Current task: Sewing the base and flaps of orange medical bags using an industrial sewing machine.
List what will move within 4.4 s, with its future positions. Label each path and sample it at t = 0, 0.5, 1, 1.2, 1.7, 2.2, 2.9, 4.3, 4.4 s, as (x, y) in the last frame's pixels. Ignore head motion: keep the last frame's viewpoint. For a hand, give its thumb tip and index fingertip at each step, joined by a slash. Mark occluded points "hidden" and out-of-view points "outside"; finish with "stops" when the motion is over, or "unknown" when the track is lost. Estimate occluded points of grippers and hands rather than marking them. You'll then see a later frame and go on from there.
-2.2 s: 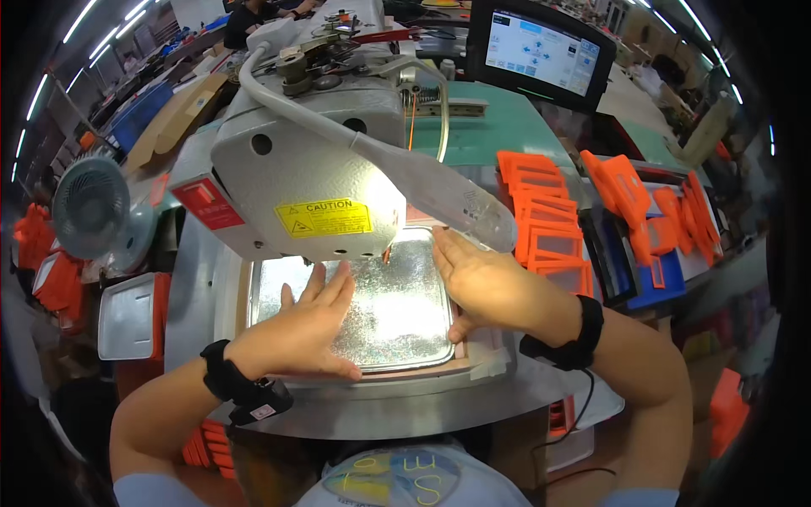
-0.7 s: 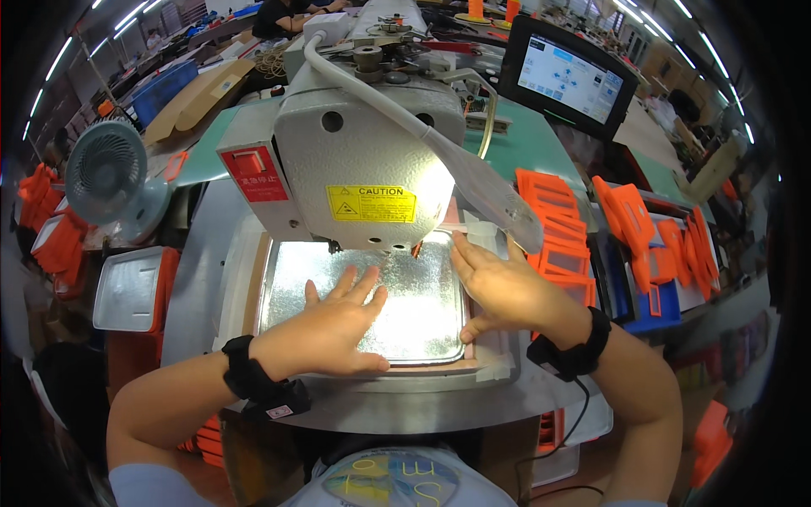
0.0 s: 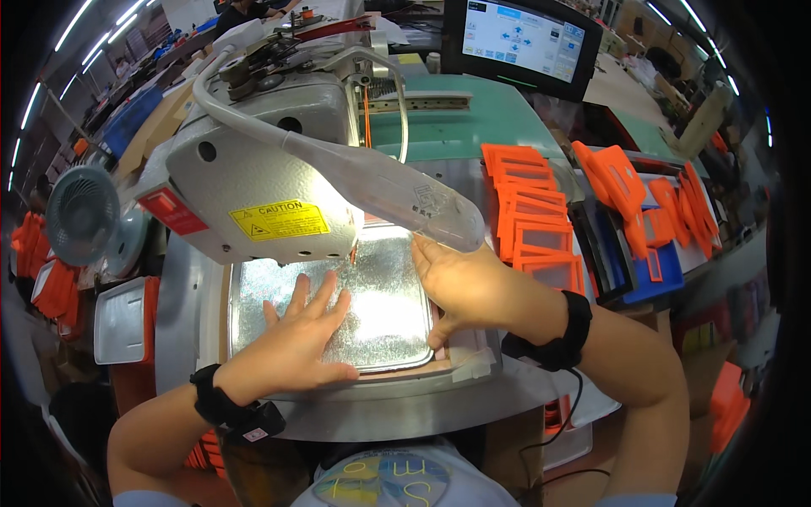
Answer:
orange bag shell with silver lining and sewn window: (332, 302) (329, 305) (327, 307) (326, 305) (329, 309) (308, 307) (305, 289) (349, 289) (349, 288)
left hand: (355, 381)/(343, 299) (363, 374)/(351, 296) (366, 377)/(351, 299) (368, 374)/(351, 296) (372, 375)/(355, 298) (346, 379)/(331, 303) (334, 348)/(325, 284) (365, 308)/(356, 274) (365, 307)/(355, 272)
right hand: (444, 343)/(425, 245) (449, 345)/(427, 243) (447, 347)/(428, 244) (446, 346)/(427, 242) (455, 344)/(427, 244) (422, 357)/(410, 260) (405, 324)/(401, 262) (441, 250)/(427, 230) (440, 250)/(425, 225)

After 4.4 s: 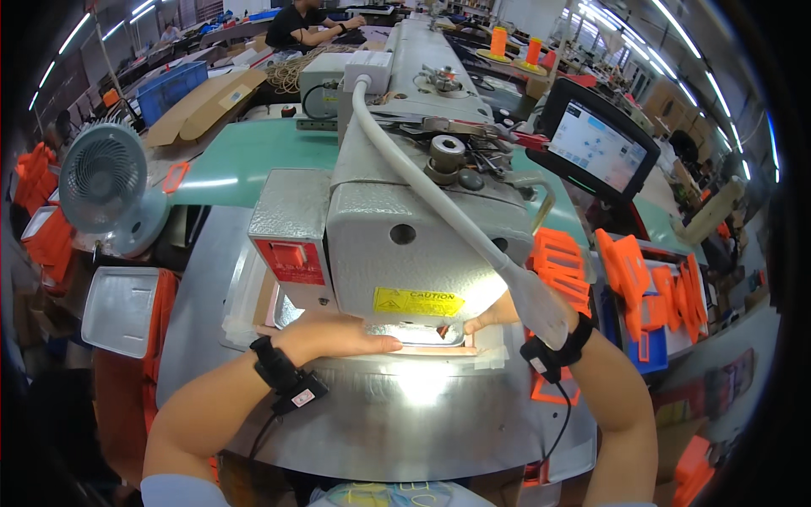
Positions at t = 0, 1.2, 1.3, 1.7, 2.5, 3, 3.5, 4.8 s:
orange bag shell with silver lining and sewn window: (380, 328) (371, 351) (369, 356) (369, 370) (369, 360) (342, 349) (301, 333) (133, 306)
left hand: (395, 350)/(385, 312) (395, 421)/(398, 359) (395, 426)/(400, 378) (392, 432)/(408, 403) (267, 366)/(258, 334) (237, 353)/(244, 334) (195, 370)/(193, 336) (147, 406)/(145, 380)
right hand: (472, 310)/(462, 283) (474, 402)/(472, 313) (473, 406)/(471, 316) (474, 401)/(474, 336) (468, 415)/(470, 325) (441, 398)/(446, 315) (407, 393)/(415, 317) (409, 386)/(400, 383)

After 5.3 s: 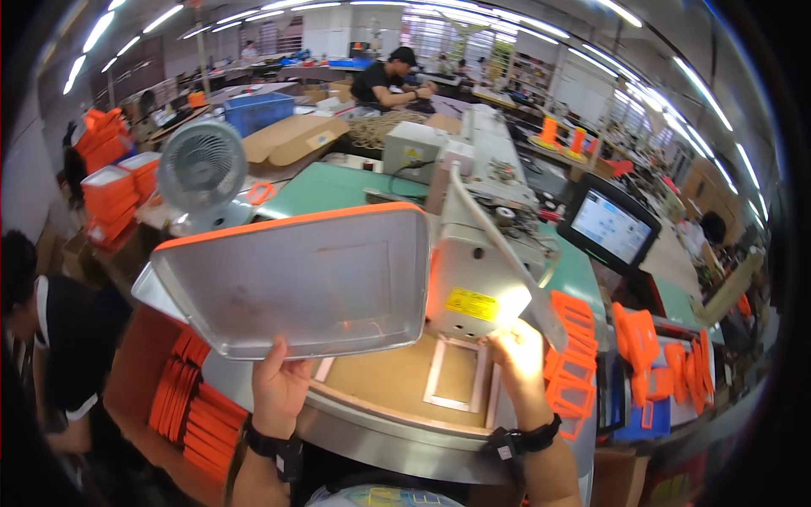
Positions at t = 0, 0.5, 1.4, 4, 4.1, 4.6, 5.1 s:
orange bag shell with silver lining and sewn window: (302, 284) (268, 300) (271, 302) (259, 308) (240, 314) (182, 276) (188, 277)
left hand: (273, 342)/(272, 322) (244, 351)/(244, 341) (252, 379)/(249, 342) (256, 367)/(248, 347) (228, 364)/(227, 352) (171, 294)/(172, 296) (162, 295)/(150, 281)
right hand: (490, 335)/(488, 335) (373, 382)/(364, 350) (330, 386)/(305, 363) (308, 401)/(293, 373) (311, 405)/(288, 392) (316, 497)/(295, 479) (356, 506)/(334, 488)

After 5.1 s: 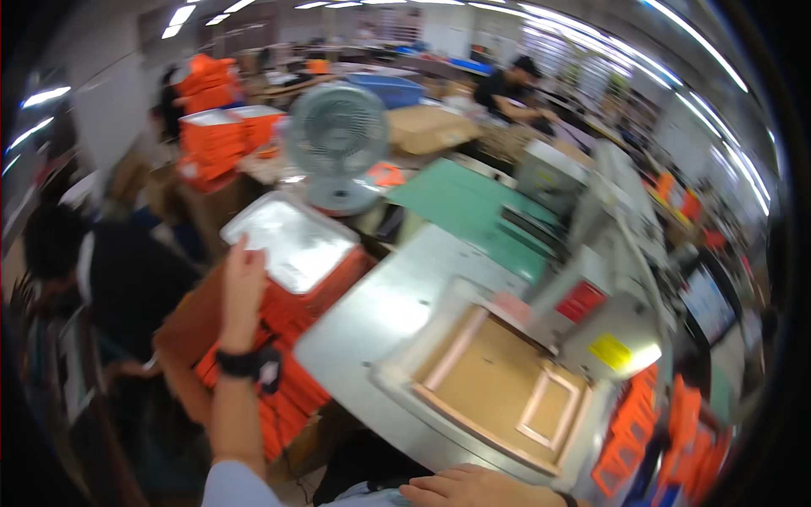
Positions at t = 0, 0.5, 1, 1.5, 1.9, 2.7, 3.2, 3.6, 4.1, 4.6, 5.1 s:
orange window frame: hidden (622, 457) (610, 457) (605, 458) (589, 438) (535, 407) (534, 408) (531, 411) (531, 406) (534, 407) (540, 404)
left hand: (253, 258)/(241, 241) (499, 452)/(532, 426) (451, 361)/(473, 330) (493, 407)/(512, 391) (496, 406)/(510, 398) (495, 411)/(512, 403) (511, 417)/(533, 391) (512, 417)/(534, 391) (503, 440)/(532, 429) (490, 431)/(514, 421) (490, 421)/(511, 424)
right hand: outside/(410, 498) outside/(552, 500) (610, 472)/(632, 451) (602, 480)/(620, 466) (610, 439)/(616, 432) (550, 394)/(548, 369) (553, 395)/(549, 378) (555, 412)/(555, 396) (535, 436)/(550, 399) (544, 437)/(551, 409) (581, 462)/(592, 432)

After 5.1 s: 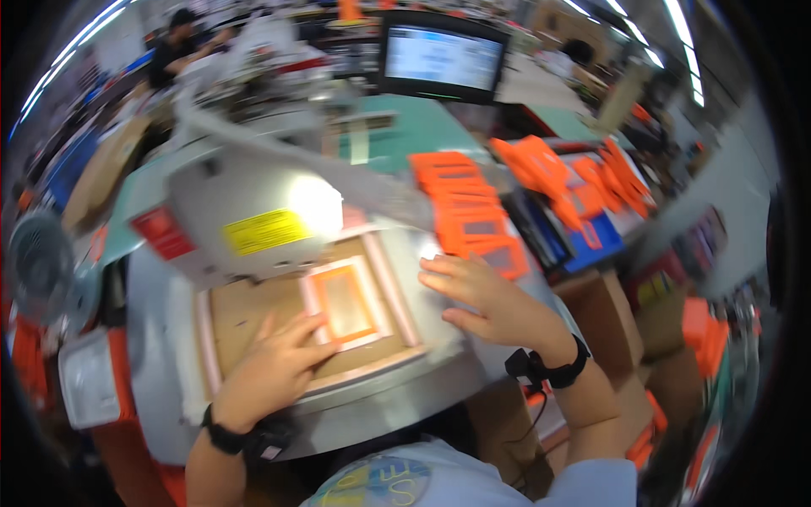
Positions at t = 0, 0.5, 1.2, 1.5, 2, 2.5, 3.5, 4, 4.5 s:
plain orange bag shell with silver lining: hidden (544, 340) (566, 333) (621, 343) (495, 370) (492, 349) (447, 356) (442, 360) (442, 365)
small stack of silver-lined orange shells: hidden (550, 409) (550, 409) (550, 409) (550, 409) (550, 409) (550, 409) (526, 413) (531, 412)
left hand: (312, 365)/(336, 348) (291, 364)/(307, 349) (357, 398)/(379, 379) (393, 388)/(414, 372) (434, 429)/(457, 430) (425, 385)/(419, 396) (414, 414)/(386, 405) (412, 419)/(386, 395) (407, 406)/(391, 394)
right hand: (453, 316)/(430, 281) (571, 381)/(578, 377) (599, 366)/(598, 362) (600, 371)/(588, 366) (566, 360)/(557, 346) (574, 371)/(594, 370) (545, 378)/(560, 379) (548, 403)/(557, 401) (561, 397)/(558, 399)

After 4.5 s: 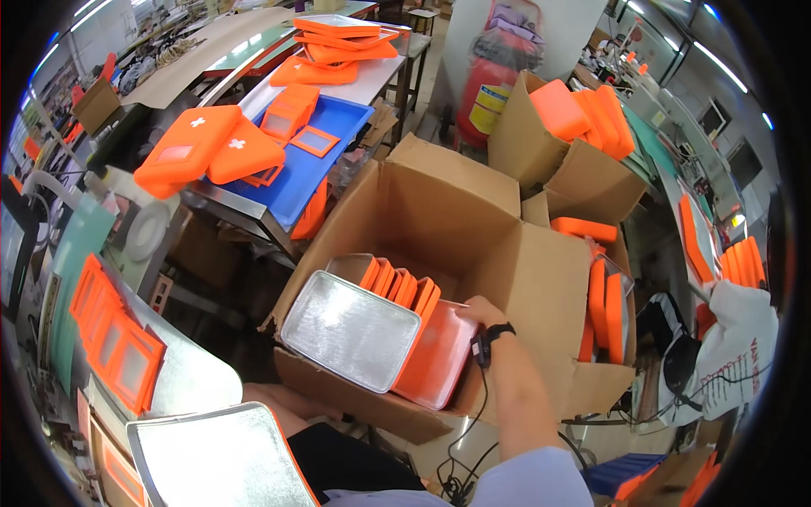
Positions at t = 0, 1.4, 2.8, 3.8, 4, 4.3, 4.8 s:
plain orange bag shell with silver lining: (218, 464) (227, 469) (213, 463) (239, 470) (241, 475) (223, 485) outside
small stack of silver-lined orange shells: (437, 354) (392, 286) (348, 323) (360, 313) (355, 313) (298, 354) hidden
right hand: (456, 315)/(458, 316) (447, 252)/(435, 232) (454, 311)/(461, 309) (414, 347)/(426, 317) (417, 337)/(434, 308) (351, 413)/(333, 368) outside

